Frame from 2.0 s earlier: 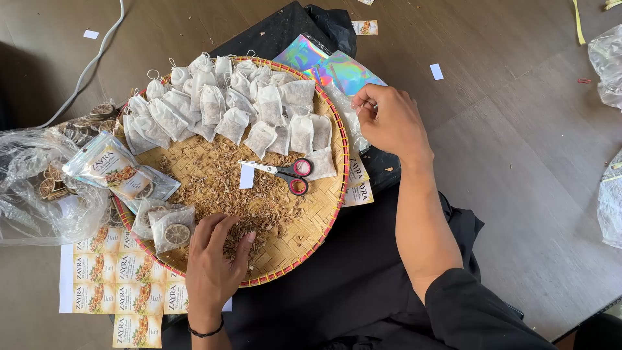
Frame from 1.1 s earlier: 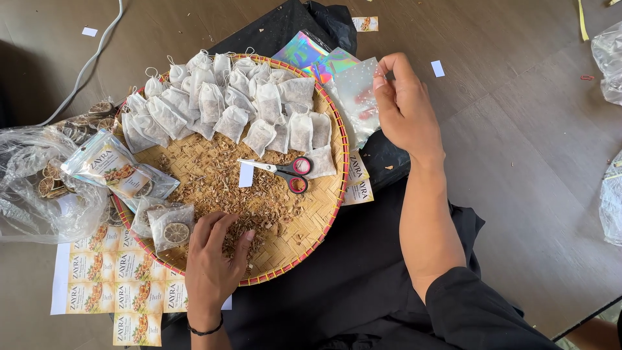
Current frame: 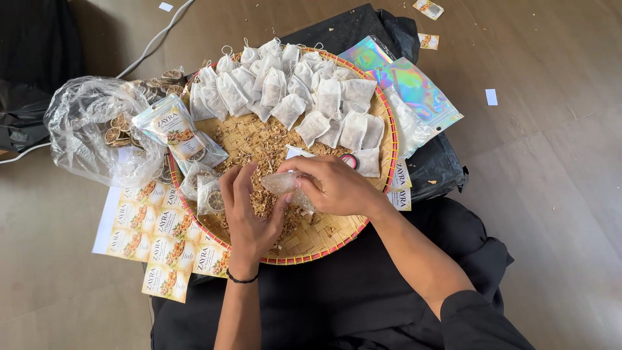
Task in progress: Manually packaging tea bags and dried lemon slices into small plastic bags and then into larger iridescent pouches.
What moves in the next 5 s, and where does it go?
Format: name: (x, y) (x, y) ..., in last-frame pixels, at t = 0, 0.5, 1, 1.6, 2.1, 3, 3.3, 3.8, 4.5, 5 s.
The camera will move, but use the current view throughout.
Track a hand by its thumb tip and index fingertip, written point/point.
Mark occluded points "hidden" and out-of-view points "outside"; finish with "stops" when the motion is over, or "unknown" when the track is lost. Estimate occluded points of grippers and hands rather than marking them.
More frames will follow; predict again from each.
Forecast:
small clear dotted plastic bag: (290, 188) (275, 178) (278, 170) (277, 175) (274, 174) (273, 180) stops
left hand: (288, 189)/(259, 163) (254, 185)/(253, 195) (269, 192)/(258, 191) (280, 200)/(252, 169) (280, 201)/(251, 167) (281, 203)/(248, 161) (282, 201)/(253, 163) stops
right hand: (300, 178)/(275, 173) (299, 177)/(285, 157) (306, 160)/(300, 140) (301, 164)/(294, 144) (296, 165)/(298, 156) (290, 178)/(290, 179) (287, 180)/(288, 181) (287, 187)/(285, 182) (283, 192)/(285, 189) (290, 186)/(293, 190)

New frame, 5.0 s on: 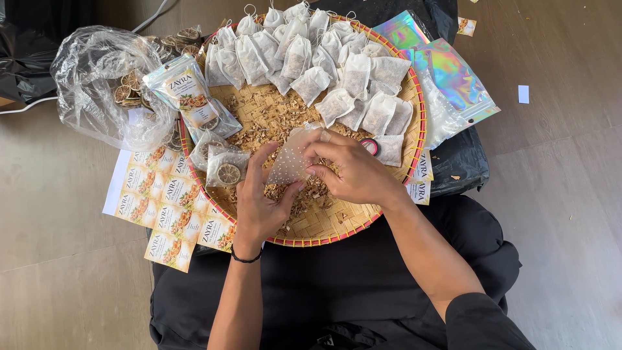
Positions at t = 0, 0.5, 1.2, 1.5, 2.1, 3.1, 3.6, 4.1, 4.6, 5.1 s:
white drawstring tea bag: (335, 106) (335, 106) (335, 106) (335, 106) (335, 106) (328, 110) (340, 115) (305, 169) (295, 151) (302, 153)
left hand: (301, 181)/(277, 140) (299, 181)/(277, 142) (299, 180)/(292, 158) (289, 174)/(286, 165) (288, 173)/(282, 157) (297, 177)/(287, 152) (296, 177)/(286, 152) (289, 176)/(283, 149) (290, 176)/(284, 160) (286, 177)/(284, 157)
right hand: (310, 165)/(314, 170) (309, 164)/(315, 170) (305, 179)/(307, 185) (303, 172)/(287, 168) (375, 107)/(368, 96) (348, 113)/(354, 106) (358, 117)/(356, 121) (328, 152)/(330, 153) (323, 151)/(325, 155) (335, 147)/(331, 149)

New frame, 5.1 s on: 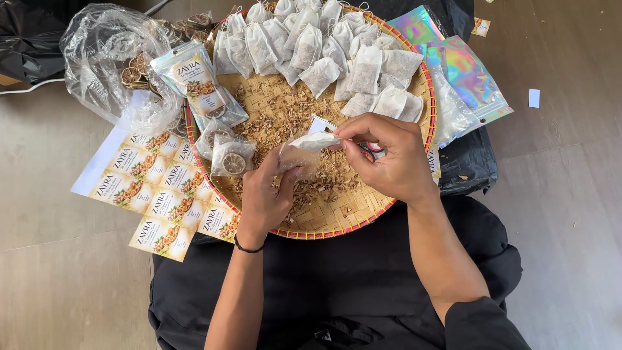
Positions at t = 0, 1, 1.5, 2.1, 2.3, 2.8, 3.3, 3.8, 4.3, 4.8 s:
white drawstring tea bag: (314, 142) (310, 152) (311, 157) (304, 167) (303, 164) stops
left hand: (293, 169)/(292, 148) (301, 172)/(297, 149) (308, 171)/(301, 141) (306, 178)/(301, 143) (307, 175)/(297, 140) (306, 176)/(293, 140) (307, 176)/(291, 140) (209, 130)/(202, 105) (116, 98)/(127, 94) (107, 81)/(99, 78)
right hand: (347, 139)/(342, 141) (338, 135)/(329, 147) (337, 142)/(323, 153) (321, 157)/(305, 163) (318, 160)/(306, 167) (318, 174)/(308, 167) (313, 173)/(300, 168) (312, 169)/(305, 169) (313, 172)/(302, 165) (314, 171)/(303, 163)

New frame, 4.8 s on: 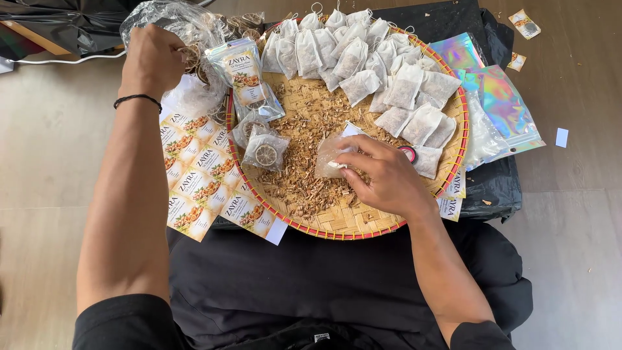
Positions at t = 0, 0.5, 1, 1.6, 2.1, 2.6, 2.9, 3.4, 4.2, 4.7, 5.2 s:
small clear dotted plastic bag: (333, 157) (333, 156) (334, 155) (337, 151) (360, 133) stops
white drawstring tea bag: (335, 161) (335, 161) (335, 160) (339, 157) (356, 138) (360, 136) stops
dried lemon slice: (188, 57) (189, 56) (191, 60) (176, 33) (354, 111) (359, 122) (361, 126) hidden hidden hidden hidden
left hand: (164, 61)/(160, 58) (173, 57)/(180, 54) (177, 72)/(196, 55) (167, 40)/(176, 26) (355, 110)/(356, 102) (356, 121)/(357, 117) (354, 124)/(358, 122) (354, 129)/(362, 126) (361, 144)/(366, 131) (355, 138)/(360, 134) (358, 139)/(358, 137)
right hand: (346, 171)/(337, 162) (346, 171)/(337, 160) (346, 170)/(337, 161) (351, 167)/(342, 158) (373, 147)/(362, 141) (372, 145)/(361, 141) (369, 146)/(358, 147) (369, 148)/(361, 145) (372, 143)/(366, 139) (373, 139)/(374, 126) (375, 131)/(372, 133)

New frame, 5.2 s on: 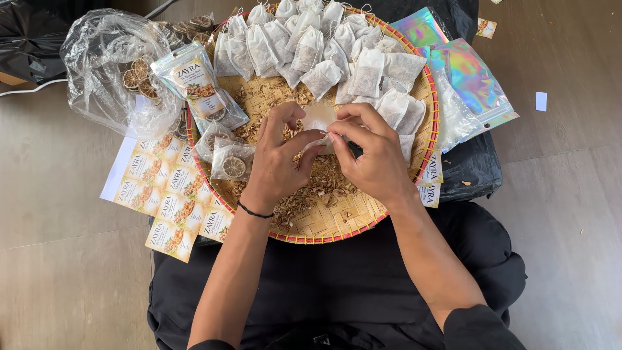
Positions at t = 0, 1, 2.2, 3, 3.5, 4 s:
small clear dotted plastic bag: (319, 128) (320, 127) (321, 139) (318, 139) (320, 147) (320, 148)
white drawstring tea bag: (321, 140) (320, 143) (321, 145) (319, 147) (320, 153) (321, 152)
left hand: (319, 139)/(319, 137) (319, 136)/(321, 133) (311, 142)/(318, 146) (314, 139)/(318, 141) (312, 142)/(319, 150) (312, 143)/(314, 141)
right hand: (332, 130)/(330, 133) (329, 139)/(328, 143) (328, 141)/(337, 108) (325, 139)/(325, 144) (324, 138)/(347, 109) (333, 137)/(329, 136)

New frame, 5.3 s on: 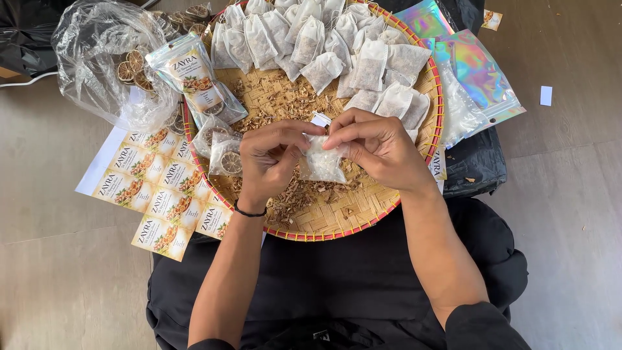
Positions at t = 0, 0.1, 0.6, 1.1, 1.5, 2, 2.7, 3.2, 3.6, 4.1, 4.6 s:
small clear dotted plastic bag: (323, 158) (323, 159) (325, 159) (326, 157) (324, 152) (321, 145) (319, 136) (317, 138) (317, 133) (311, 129) (309, 132)
white drawstring tea bag: (323, 161) (323, 161) (325, 161) (326, 159) (324, 154) (321, 146) (319, 136) (317, 138) (317, 133) (311, 129) (309, 132)
left hand: (304, 139)/(309, 153) (303, 139)/(307, 155) (308, 140)/(309, 161) (299, 143)/(303, 159) (294, 144)/(302, 157) (298, 153)/(295, 153) (310, 134)/(313, 130) (289, 143)/(305, 137) (285, 149)/(306, 128) (284, 153)/(301, 119) (281, 137)/(299, 115)
right hand: (333, 144)/(324, 147) (333, 144)/(324, 147) (336, 140)/(324, 149) (352, 147)/(330, 147) (325, 150)/(324, 141) (332, 146)/(325, 124) (318, 136)/(308, 123) (311, 144)/(307, 131) (306, 140)/(300, 125) (304, 135)/(297, 121) (311, 137)/(305, 121)

